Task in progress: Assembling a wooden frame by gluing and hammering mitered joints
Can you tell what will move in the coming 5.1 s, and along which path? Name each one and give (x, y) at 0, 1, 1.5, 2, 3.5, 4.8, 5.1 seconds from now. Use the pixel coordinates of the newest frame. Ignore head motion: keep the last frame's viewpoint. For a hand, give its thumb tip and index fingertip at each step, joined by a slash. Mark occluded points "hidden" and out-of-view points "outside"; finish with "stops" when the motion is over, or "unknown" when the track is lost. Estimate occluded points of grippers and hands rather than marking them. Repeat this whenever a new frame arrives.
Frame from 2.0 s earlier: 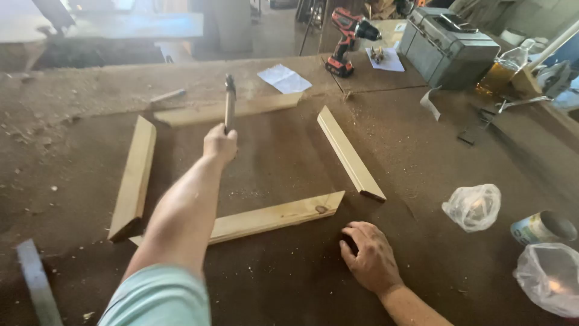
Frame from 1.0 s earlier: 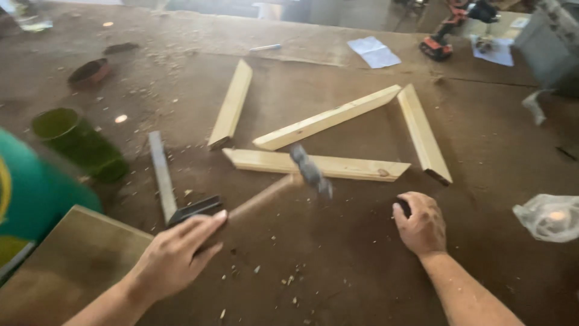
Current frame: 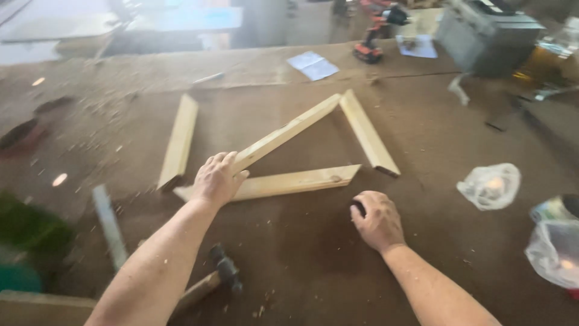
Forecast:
long mitered wooden frame piece: (282, 135) (390, 196) outside outside outside outside outside
left hand: (244, 175)/(235, 156) (317, 312)/(313, 300) outside outside outside outside outside
right hand: (352, 207)/(355, 200) (351, 213)/(360, 212) outside outside (479, 199)/(482, 199) (430, 301)/(414, 290) (408, 322)/(391, 311)

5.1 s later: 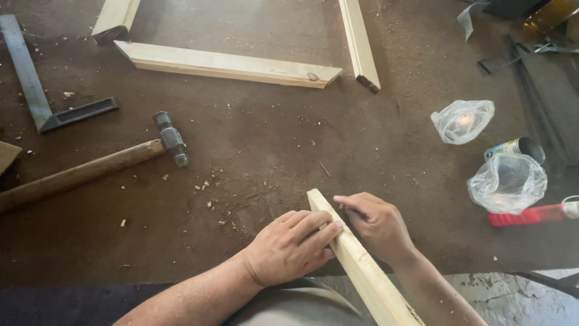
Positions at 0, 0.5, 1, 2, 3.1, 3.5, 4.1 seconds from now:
ball-peen hammer with wooden handle: (89, 169) (89, 169) (89, 169) (89, 169) (96, 176) (162, 178) (303, 211)
long mitered wooden frame piece: (373, 285) (369, 280) (377, 286) (375, 282) (384, 295) (381, 297) (382, 301)
left hand: (334, 245)/(339, 229) (330, 261)/(339, 236) (335, 261)/(345, 239) (329, 254)/(343, 238) (88, 193)/(76, 164) (138, 205)/(131, 196) (262, 245)/(260, 203)
right hand: (347, 211)/(334, 200) (346, 196)/(343, 193) (327, 190)/(323, 193) (321, 194)/(317, 197) (328, 198)/(325, 202) stops

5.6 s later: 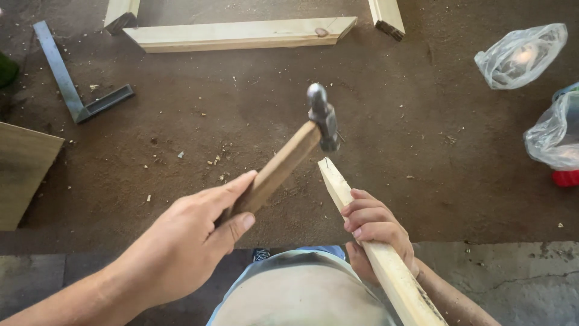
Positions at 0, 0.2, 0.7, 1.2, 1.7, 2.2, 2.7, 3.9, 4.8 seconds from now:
ball-peen hammer with wooden handle: (271, 176) (273, 174) (277, 184) (276, 179) (269, 175) (229, 167) (164, 205) (204, 179) (260, 183)
long mitered wooden frame piece: (391, 270) (391, 270) (390, 269) (389, 264) (388, 263) (407, 269) (431, 230) (366, 258) (385, 270)
small metal nail: (327, 164) (326, 164) (327, 166) (326, 164) (324, 163) (312, 170) (299, 179) (295, 172) (319, 163)
left hand: (249, 219)/(251, 172) (252, 216)/(254, 168) (256, 228)/(257, 184) (253, 228)/(254, 181) (249, 227)/(248, 179) (223, 206)/(220, 161) (258, 237)/(253, 177) (222, 204)/(206, 164) (241, 236)/(247, 183)
right hand: (351, 238)/(360, 237) (350, 238)/(359, 237) (351, 239)/(361, 238) (352, 238)/(362, 237) (350, 239)/(360, 238) (354, 243)/(376, 225) (469, 236)/(422, 204) (334, 251)/(347, 232) (347, 238)/(354, 239)

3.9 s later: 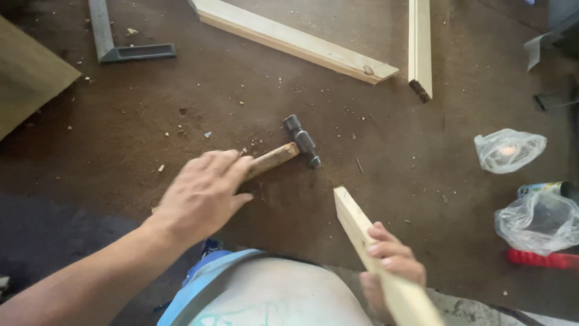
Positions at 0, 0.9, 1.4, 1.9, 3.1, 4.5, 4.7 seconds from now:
ball-peen hammer with wooden handle: (246, 171) (317, 195) (333, 189) (307, 181) (207, 177) (313, 188) (304, 206)
long mitered wooden frame piece: (400, 290) (411, 304) (412, 298) (413, 304) (443, 300) (401, 306) (403, 305)
small metal nail: (345, 193) (370, 192) (369, 191) (368, 194) (310, 226) (366, 196) (367, 198)
left hand: (251, 200)/(250, 157) (289, 240)/(299, 190) (299, 239)/(308, 185) (274, 225)/(288, 172) (278, 258)/(290, 240) (293, 235)/(304, 176) (283, 244)/(296, 193)
right hand: (366, 276)/(387, 262) (376, 267)/(391, 270) (378, 264)/(391, 265) (381, 268)/(391, 268) (461, 310)/(443, 278) (372, 273)/(385, 274) (372, 272)/(388, 274)

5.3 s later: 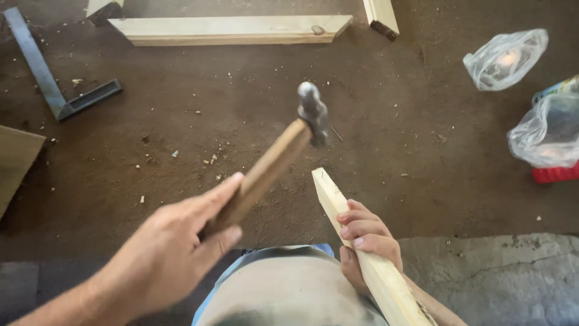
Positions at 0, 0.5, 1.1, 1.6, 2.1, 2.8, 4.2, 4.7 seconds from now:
ball-peen hammer with wooden handle: (255, 179) (202, 179) (202, 179) (202, 177) (209, 176) (251, 189) (195, 185) (195, 185)
long mitered wooden frame piece: (382, 278) (423, 238) (384, 238) (368, 268) (363, 261) (374, 265) (411, 243) (362, 254)
small metal nail: (321, 175) (286, 194) (254, 229) hidden hidden (318, 165) (276, 202) (247, 229)
left hand: (237, 235)/(237, 172) (247, 244)/(237, 174) (225, 268)/(228, 248) (204, 216)/(185, 178) (194, 203)/(180, 194) (220, 253)/(228, 192) (224, 255)/(210, 194) (210, 278)/(205, 251)
right hand: (347, 250)/(359, 248) (442, 240)/(420, 208) (384, 238)/(359, 214) (338, 258)/(362, 242) (328, 233)/(339, 229) (337, 234)/(348, 234) (417, 243)/(398, 213) (364, 253)/(346, 225)

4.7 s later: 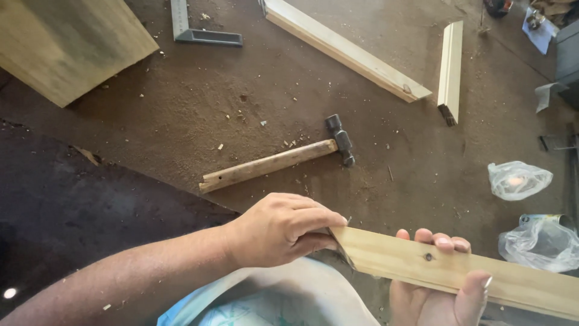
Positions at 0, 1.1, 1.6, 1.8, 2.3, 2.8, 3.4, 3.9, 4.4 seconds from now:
ball-peen hammer with wooden handle: (276, 163) (282, 161) (322, 177) (345, 191) (370, 167) (347, 167) (285, 158) stops
long mitered wooden frame piece: (475, 276) (425, 276) (428, 284) (430, 283) (429, 282) (432, 283) (506, 275) (482, 280) (474, 277)
small metal nail: (349, 220) hidden (402, 187) (403, 188) (404, 188) (402, 187) (388, 201) (357, 219) (349, 223)
left hand: (337, 247)/(341, 223) (273, 181)/(273, 151) (304, 217)/(310, 181) (325, 224)/(340, 184) (347, 207)/(366, 164) (324, 204)/(342, 163) (351, 236)/(364, 182) (354, 242)/(346, 219) (344, 239)/(344, 223)
right hand: (486, 275)/(457, 250) (392, 247)/(412, 245) (395, 246)/(416, 249) (400, 246)/(418, 249) (399, 247)/(417, 250) (402, 247)/(419, 248) (519, 275)/(494, 249) (491, 280)/(467, 252) (475, 278)/(457, 252)

